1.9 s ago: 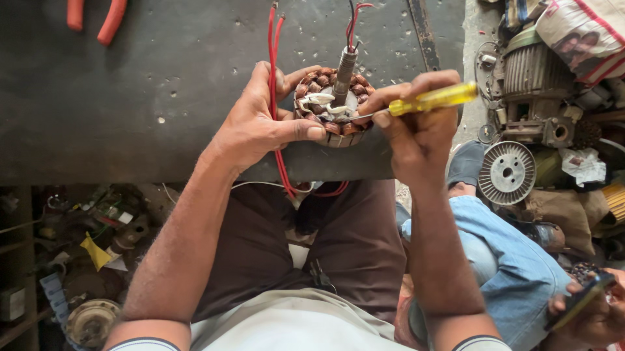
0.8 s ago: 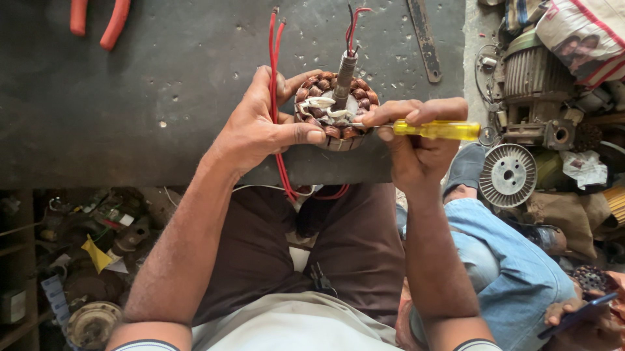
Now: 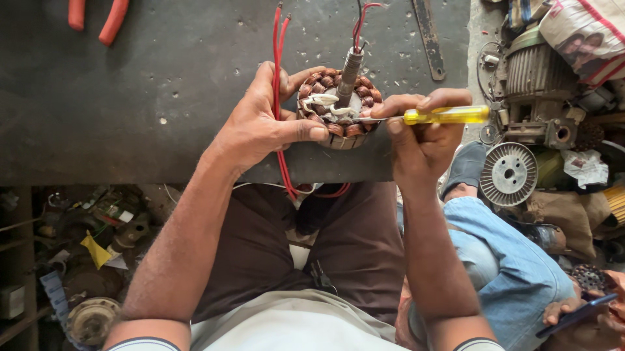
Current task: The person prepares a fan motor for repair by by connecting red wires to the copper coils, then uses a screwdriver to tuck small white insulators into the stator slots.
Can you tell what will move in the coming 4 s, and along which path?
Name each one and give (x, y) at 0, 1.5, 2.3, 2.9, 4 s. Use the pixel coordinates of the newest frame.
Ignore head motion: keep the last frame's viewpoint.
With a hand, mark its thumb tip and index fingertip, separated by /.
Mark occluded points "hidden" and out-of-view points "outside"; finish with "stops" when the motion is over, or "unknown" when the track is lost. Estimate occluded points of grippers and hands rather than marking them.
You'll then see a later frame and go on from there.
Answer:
yellow-handled screwdriver: (430, 116) (429, 129) (434, 115) (425, 134) (429, 130)
right hand: (394, 115)/(429, 108) (390, 124)/(426, 116) (394, 118)/(429, 103) (386, 127)/(421, 119) (390, 125)/(427, 117)

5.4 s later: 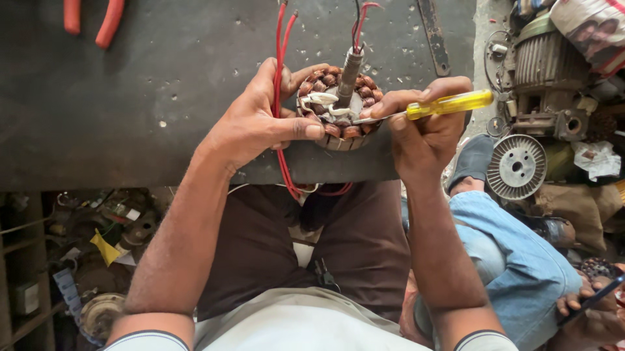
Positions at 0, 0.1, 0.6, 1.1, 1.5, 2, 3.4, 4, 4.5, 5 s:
yellow-handled screwdriver: (433, 107) (433, 111) (416, 146) (410, 151) (407, 154) (398, 173) (412, 125) (412, 86) (404, 164) (401, 169)
right hand: (391, 117)/(424, 97) (396, 115)/(427, 101) (374, 131)/(416, 128) (375, 138)/(414, 131) (372, 137)/(407, 134) (366, 145)/(373, 150) (372, 119)/(404, 108) (372, 106)/(397, 86) (369, 148)/(396, 147) (366, 143)/(388, 146)

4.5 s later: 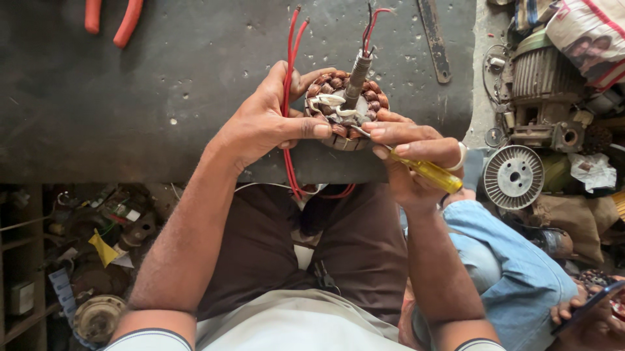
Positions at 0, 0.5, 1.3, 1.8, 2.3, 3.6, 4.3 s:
yellow-handled screwdriver: (412, 163) (412, 167) (434, 145) (412, 152) (396, 170) (423, 117) (412, 83)
right hand: (378, 147)/(405, 146) (375, 142)/(398, 145) (393, 134)/(436, 125) (374, 137)/(408, 132) (369, 153)/(394, 155) (383, 113)/(414, 107) (378, 103)/(404, 77)

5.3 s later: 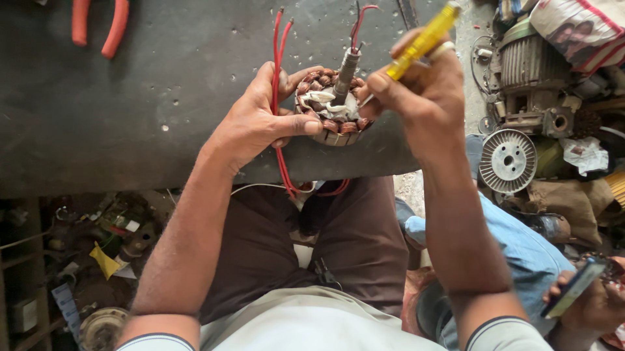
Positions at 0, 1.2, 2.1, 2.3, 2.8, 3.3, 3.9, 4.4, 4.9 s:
yellow-handled screwdriver: (407, 59) (398, 85) (400, 61) (383, 61) (366, 50) stops
fan motor stator with copper coils: (335, 104) (325, 105) (337, 98) (352, 98) stops
red test wire: (274, 90) (268, 90) (267, 86) (262, 87) (301, 158) (187, 8) (275, 6) (293, 26) (293, 26)
red test wire: (277, 94) (271, 94) (271, 89) (266, 90) (307, 157) (395, 178) (368, 178) (361, 178) (358, 177)
left hand: (317, 121)/(295, 82) (314, 120)/(286, 86) (314, 121)/(283, 80) (302, 96)/(269, 88) (308, 158)/(319, 158) (187, 39)/(176, 4) (274, 14)/outside (293, 32)/(293, 16) (293, 33)/(293, 20)
right hand: (377, 78)/(398, 51) (373, 93)/(394, 79) (391, 78)/(411, 48) (385, 81)/(393, 56) (307, 189)/(306, 178) (393, 189)/(403, 165) (367, 193)/(376, 175) (359, 198)/(366, 179) (357, 197)/(364, 177)

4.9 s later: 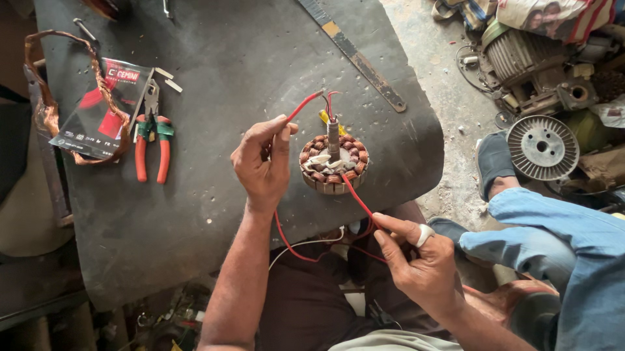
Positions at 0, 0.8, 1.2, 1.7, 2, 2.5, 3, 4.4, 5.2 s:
red test wire: (373, 217) (376, 217) (376, 217) (378, 222) (377, 220) (389, 193) (370, 167) (384, 216) (381, 217)
right hand: (378, 235)/(378, 217) (382, 231)/(383, 214) (382, 231)/(383, 214) (384, 232)/(384, 215) (382, 236)/(381, 217) (393, 210)/(397, 190) (372, 183)/(375, 162) (388, 233)/(388, 214) (385, 233)/(386, 214)

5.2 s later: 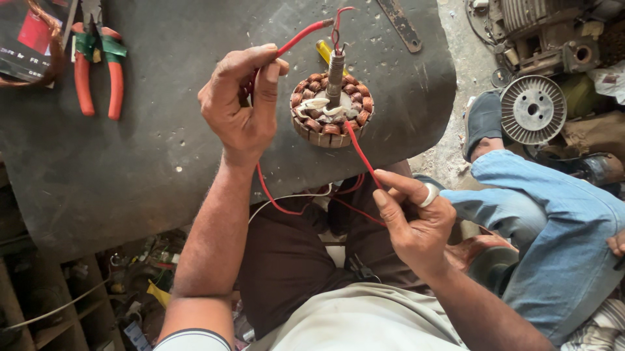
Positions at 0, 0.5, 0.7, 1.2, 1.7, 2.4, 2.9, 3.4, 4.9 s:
red test wire: (272, 58) (272, 57) (273, 59) (272, 65) (271, 60) (275, 62) (273, 62) (274, 63) (295, 191)
red test wire: (376, 177) (387, 175) (378, 174) (390, 182) (380, 178) (380, 178) (381, 178) (381, 177) (316, 190)
left hand: (273, 63)/(267, 52) (272, 62)/(267, 52) (274, 64)/(268, 54) (272, 65)/(267, 55) (272, 64)/(265, 54) (275, 66)/(269, 56) (274, 67)/(269, 56) (274, 68)/(268, 57) (298, 197)/(295, 180)
right hand: (378, 195)/(382, 174) (393, 191)/(394, 170) (383, 194)/(384, 174) (392, 198)/(394, 175) (388, 198)/(388, 177) (388, 197)/(387, 176) (389, 197)/(386, 177) (390, 196)/(387, 176) (319, 201)/(317, 191)

